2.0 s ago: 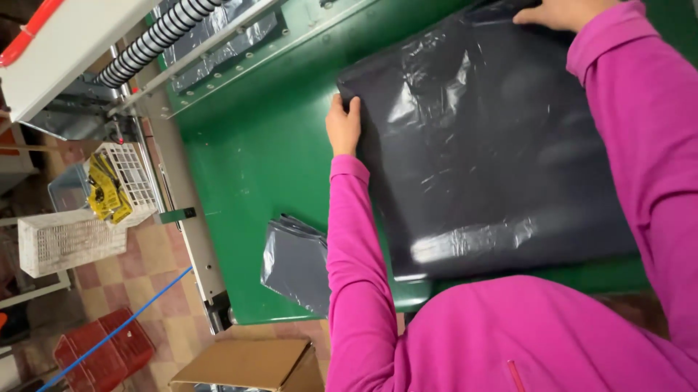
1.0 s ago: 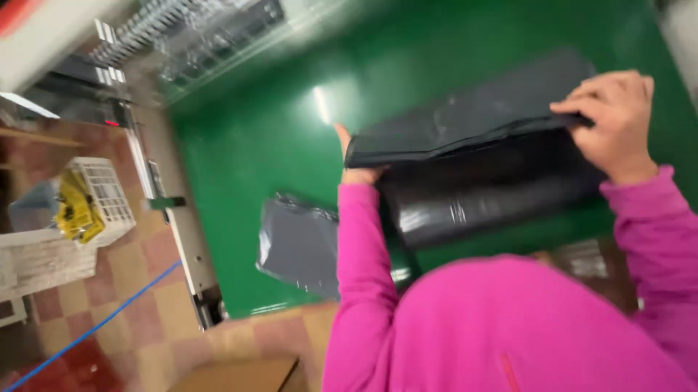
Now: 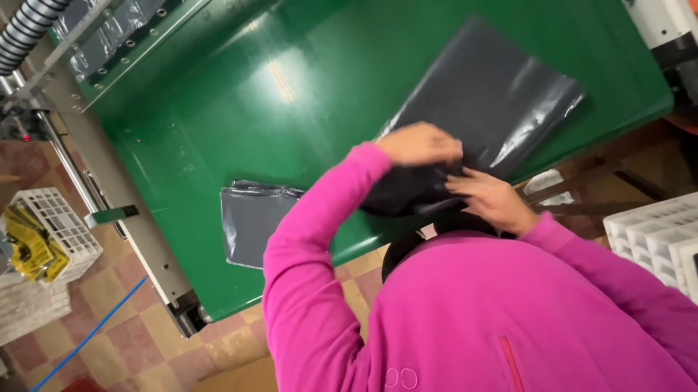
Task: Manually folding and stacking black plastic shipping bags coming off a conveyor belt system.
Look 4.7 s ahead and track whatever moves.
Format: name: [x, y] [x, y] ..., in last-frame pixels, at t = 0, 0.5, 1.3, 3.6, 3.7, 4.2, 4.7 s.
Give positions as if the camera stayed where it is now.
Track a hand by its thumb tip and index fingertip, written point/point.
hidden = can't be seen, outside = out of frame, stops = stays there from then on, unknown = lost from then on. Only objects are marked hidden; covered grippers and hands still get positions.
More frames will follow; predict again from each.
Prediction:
wide black plastic bag bundle: [469, 125] [490, 102] [267, 218] hidden hidden hidden hidden
narrow black plastic bag bundle: [109, 30] [109, 30] [109, 30] [109, 30] [109, 30] [241, 242] [219, 232]
wide black plastic bag bundle: hidden hidden hidden [384, 113] [384, 113] [409, 202] [410, 131]
left hand: [451, 152]/[443, 165] [427, 89]/[405, 92] [220, 229]/[211, 233] [391, 269]/[396, 269] [360, 273]/[367, 271] [286, 330]/[293, 315] [188, 202]/[190, 199]
right hand: [466, 202]/[457, 189] [533, 142]/[522, 146] [311, 224]/[308, 203] [662, 252]/[676, 224] [548, 229]/[559, 204] [532, 229]/[517, 213] [385, 11]/[370, 15]

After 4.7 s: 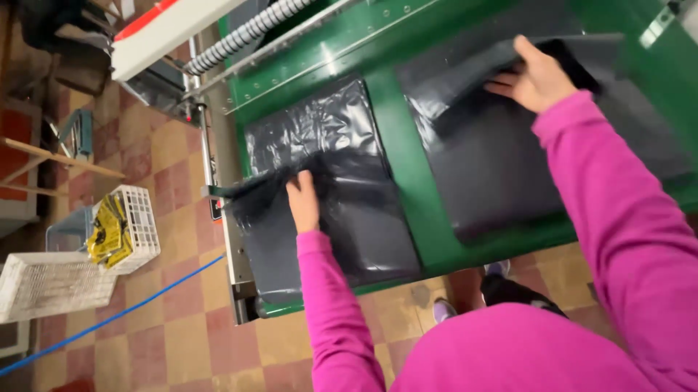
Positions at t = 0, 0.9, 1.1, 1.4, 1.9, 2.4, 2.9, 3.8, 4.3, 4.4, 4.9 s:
narrow black plastic bag bundle: [322, 201] [320, 170] stops
wide black plastic bag bundle: [523, 136] [540, 72] [550, 89] [556, 76] [560, 115] [563, 101] [564, 81] [556, 125] [563, 54] [559, 61] [555, 94]
left hand: [303, 172]/[298, 177] [459, 222]/[455, 214] [456, 242]/[448, 238] [460, 121]/[467, 84] [459, 77]/[446, 55] [460, 76]/[462, 51] [446, 64]/[438, 55] [446, 89]/[439, 69] [441, 90]/[444, 80] [458, 133]/[462, 126] [470, 190]/[469, 183]
right hand: [517, 39]/[499, 46] [641, 130]/[656, 129] [655, 175]/[667, 170] [577, 117]/[570, 79] [527, 30]/outside [541, 43]/[542, 39] [602, 35]/[595, 20] [556, 61]/[557, 46] [612, 54]/[607, 47] [619, 82]/[615, 77] [576, 162]/[566, 136]

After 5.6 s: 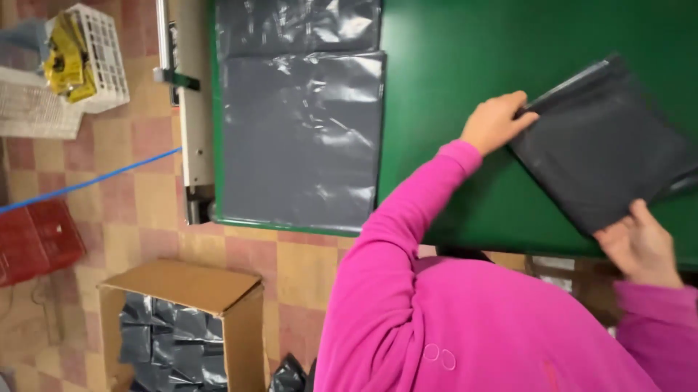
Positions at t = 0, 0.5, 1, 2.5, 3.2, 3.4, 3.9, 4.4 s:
narrow black plastic bag bundle: [300, 109] [300, 104] [314, 108] [300, 147] [357, 172] [364, 166] [491, 200] [595, 138]
wide black plastic bag bundle: [605, 147] [599, 129] [599, 129] [599, 129] [599, 129] [599, 129] [599, 129] hidden
left hand: [533, 119]/[516, 112] [263, 174]/[241, 167] [232, 184]/[218, 178] [229, 163]/[218, 139] [295, 129]/[308, 155] [315, 146]/[310, 141] [412, 165]/[404, 163] [568, 104]/[536, 91]
right hand: [644, 210]/[628, 215] [370, 72]/[378, 35] [373, 44]/[386, 32] [338, 200]/[329, 189] [364, 221]/[360, 215] [382, 204]/[373, 206] [525, 230]/[542, 228] [651, 173]/outside

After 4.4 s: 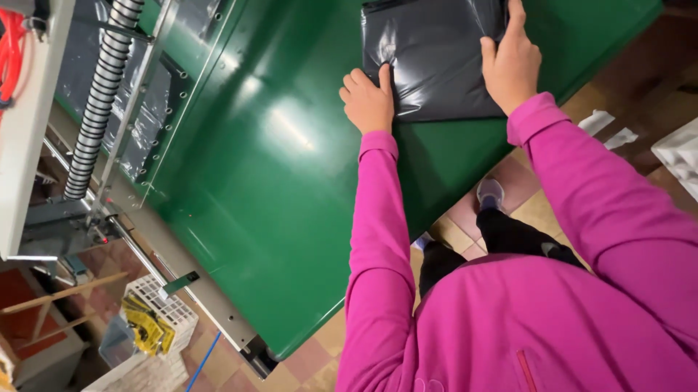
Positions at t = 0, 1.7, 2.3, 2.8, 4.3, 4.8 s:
narrow black plastic bag bundle: [120, 93] [120, 93] [273, 274] [237, 327] [263, 243] [255, 221]
wide black plastic bag bundle: [196, 15] [196, 15] [424, 130] hidden [420, 134] [420, 134]
left hand: [386, 66]/[363, 79] [405, 279]/[411, 282] [343, 335]/[350, 317] [320, 376]/[316, 361] [286, 318]/[277, 310] [284, 305]/[266, 310]

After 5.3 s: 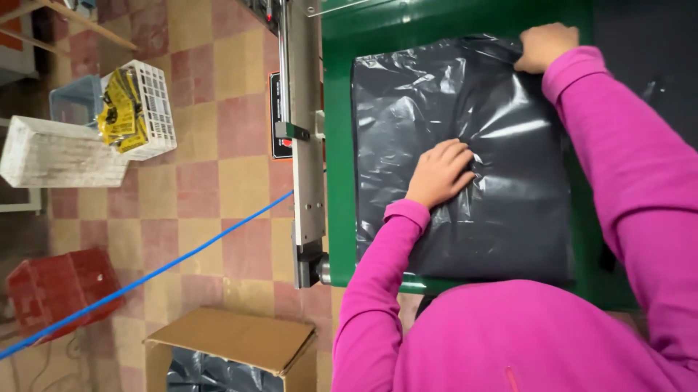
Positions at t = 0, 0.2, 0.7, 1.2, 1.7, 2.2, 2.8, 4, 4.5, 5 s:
narrow black plastic bag bundle: [464, 163] [458, 172] [442, 235] [450, 236] [453, 238] [481, 223] [475, 221] stops
wide black plastic bag bundle: [654, 65] [654, 65] [654, 65] [654, 65] [654, 65] [654, 65] outside outside outside outside
left hand: [471, 173]/[469, 151] [406, 141]/[428, 132] [354, 187]/[354, 171] [428, 217]/[414, 181] [378, 278]/[373, 274] [422, 201]/[410, 198] [637, 198]/[626, 170] [623, 183]/[606, 185] [624, 206]/[610, 207] [613, 86]/[644, 89]
right hand: [519, 66]/[529, 46] [522, 87]/[522, 77] [524, 277]/[513, 270] [438, 216]/[456, 181] [405, 294]/[403, 265] [517, 256]/[497, 244] outside unknown

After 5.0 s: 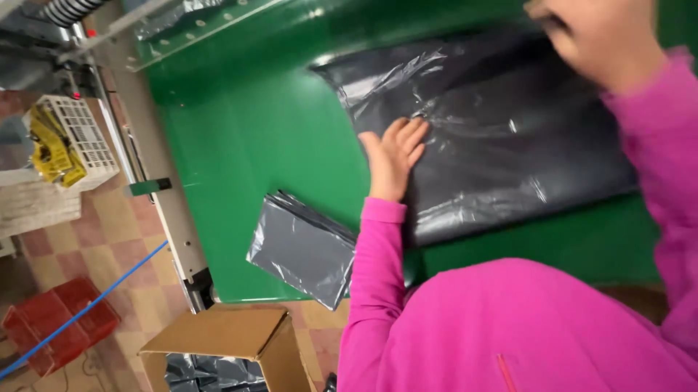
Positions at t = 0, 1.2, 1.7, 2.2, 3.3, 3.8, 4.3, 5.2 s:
wide black plastic bag bundle: [485, 136] [529, 144] [558, 142] [353, 215] [389, 309] hidden hidden hidden
narrow black plastic bag bundle: [180, 13] [180, 13] [180, 13] [180, 13] [180, 13] [180, 13] [180, 13] [288, 205]
left hand: [363, 129]/[407, 116] [452, 133]/[466, 161] [490, 147]/[478, 137] [250, 258]/[241, 248] outside [409, 339]/[407, 326] [343, 310]/[342, 302] [245, 349]/[247, 329]
right hand: [561, 32]/[549, 23] [555, 223]/[553, 232] [592, 199]/[591, 205] [363, 274]/[364, 257] [432, 387]/[444, 375] unknown

